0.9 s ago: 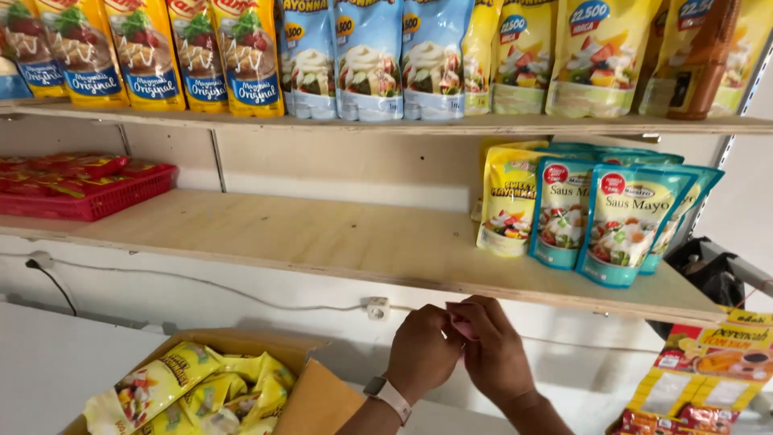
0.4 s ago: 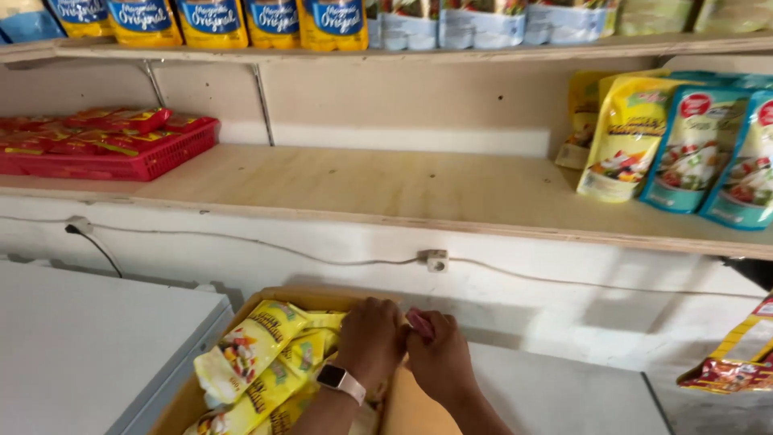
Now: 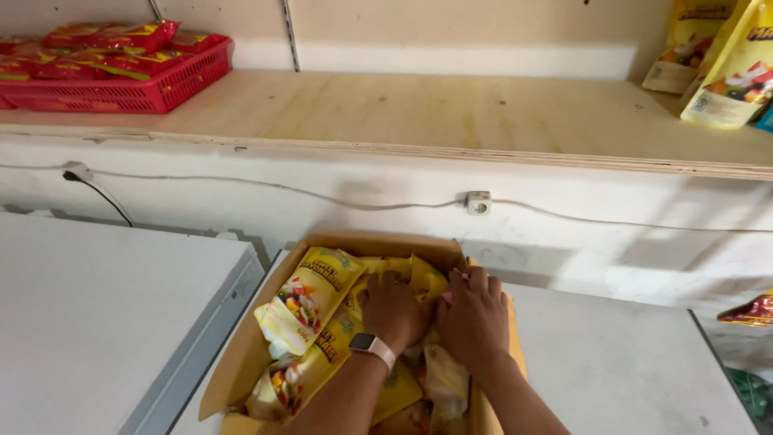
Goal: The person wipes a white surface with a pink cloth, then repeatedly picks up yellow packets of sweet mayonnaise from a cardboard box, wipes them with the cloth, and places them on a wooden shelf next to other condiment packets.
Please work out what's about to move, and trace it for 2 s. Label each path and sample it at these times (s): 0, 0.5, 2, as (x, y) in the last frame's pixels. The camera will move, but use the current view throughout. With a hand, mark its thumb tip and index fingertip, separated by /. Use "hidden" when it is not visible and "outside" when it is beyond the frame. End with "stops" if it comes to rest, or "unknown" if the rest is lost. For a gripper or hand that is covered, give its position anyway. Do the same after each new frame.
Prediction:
pink cloth: (454, 285) (460, 278) (434, 251)
yellow sweet mayonnaise packet: (435, 331) (438, 339) (389, 303)
left hand: (437, 302)/(411, 288) (434, 293)/(434, 289) (368, 249)/(383, 265)
right hand: (443, 302)/(454, 273) (447, 297)/(449, 273) (417, 237)/(423, 245)

